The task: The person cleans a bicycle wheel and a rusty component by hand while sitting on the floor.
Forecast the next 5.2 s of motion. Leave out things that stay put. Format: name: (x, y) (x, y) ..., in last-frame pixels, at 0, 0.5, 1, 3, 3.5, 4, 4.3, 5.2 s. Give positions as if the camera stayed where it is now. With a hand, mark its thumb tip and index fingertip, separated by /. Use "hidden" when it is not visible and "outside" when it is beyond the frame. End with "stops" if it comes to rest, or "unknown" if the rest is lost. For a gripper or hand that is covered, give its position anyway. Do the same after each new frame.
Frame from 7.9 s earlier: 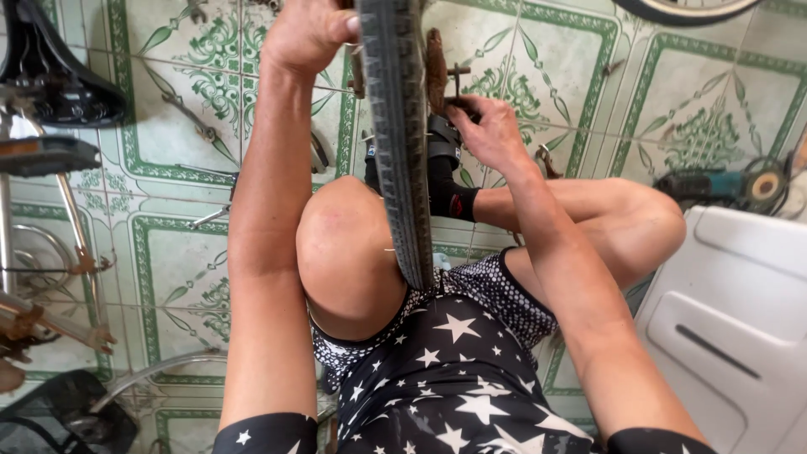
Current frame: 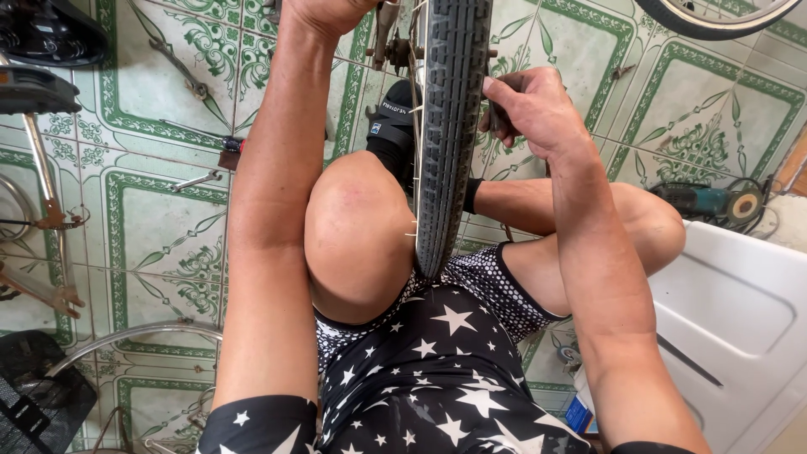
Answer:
bicycle wheel with rusty sprocket: hidden hidden (424, 73) hidden hidden (415, 72) (416, 51) (397, 50)
small dark wrench: (489, 113) (481, 91) (481, 74) (491, 110) (485, 112) (473, 81) (467, 89) (465, 89)
metal locking pliers: hidden hidden (379, 35) hidden hidden (374, 42) (402, 4) outside
right hand: (487, 80)/(480, 101) (478, 90)/(471, 97) (472, 73)/(468, 63) (485, 84)/(479, 106) (480, 90)/(473, 102) (465, 79)/(463, 70) (462, 95)/(461, 93) (460, 101)/(460, 88)

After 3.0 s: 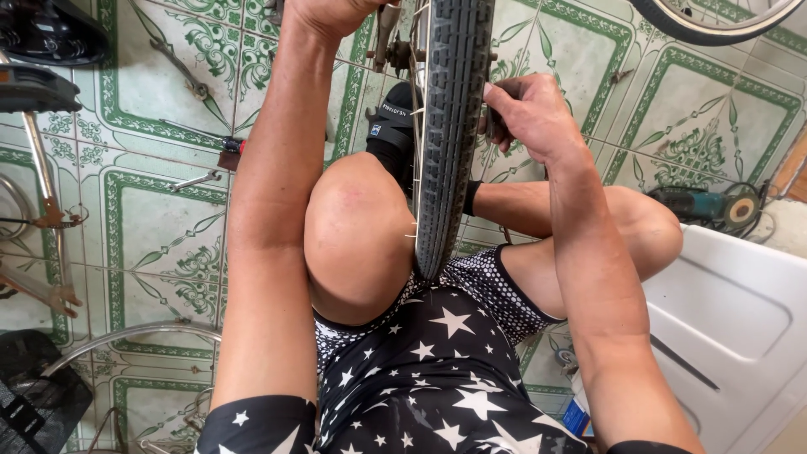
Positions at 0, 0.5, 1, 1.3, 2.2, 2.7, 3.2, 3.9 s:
bicycle wheel with rusty sprocket: hidden hidden (417, 73) (418, 52) (399, 51) (419, 48) (418, 50) (427, 78)
small dark wrench: (492, 111) (485, 113) (473, 82) (467, 90) (466, 90) (463, 89) (459, 89) (482, 112)
metal locking pliers: hidden hidden (376, 43) (404, 6) outside outside outside (375, 33)
right hand: (486, 85)/(480, 107) (481, 91)/(473, 103) (466, 80)/(464, 71) (463, 96)/(462, 94) (461, 102)/(460, 89) (460, 98)/(457, 86) (452, 92)/(450, 77) (475, 118)/(470, 122)

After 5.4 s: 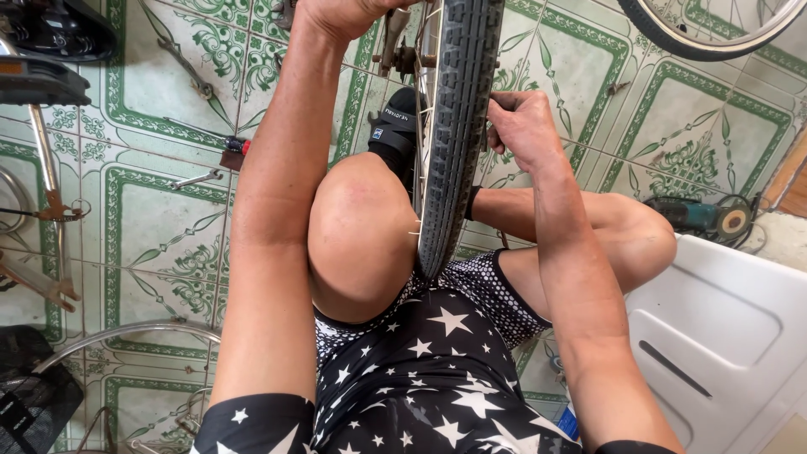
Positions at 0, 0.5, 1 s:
small dark wrench: (493, 116) (483, 103) (483, 85)
right hand: (483, 93)/(475, 103) (478, 96)/(473, 101) (476, 89)/(472, 80)

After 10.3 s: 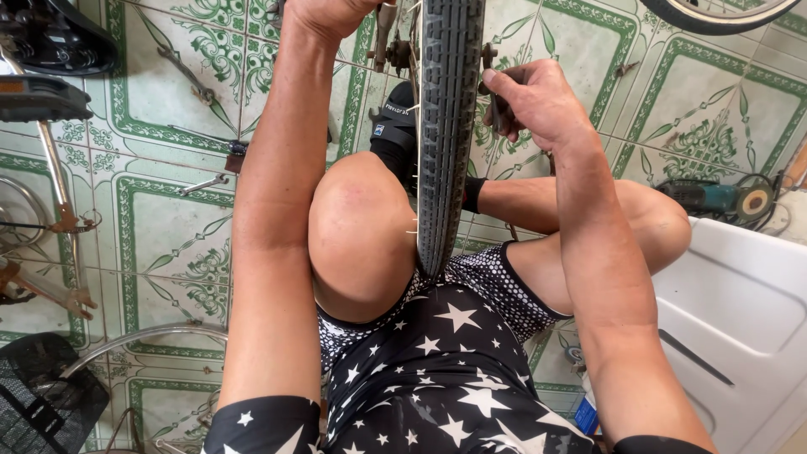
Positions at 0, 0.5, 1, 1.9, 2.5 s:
bicycle wheel with rusty sprocket: hidden hidden (408, 68) (387, 40) (387, 47)
small dark wrench: (492, 91) (487, 91) (477, 83) (487, 52) (491, 54)
right hand: (488, 73)/(484, 94) (483, 79)/(476, 93) (472, 87)/(466, 82) (460, 56)/(453, 57) (464, 66)/(462, 52)

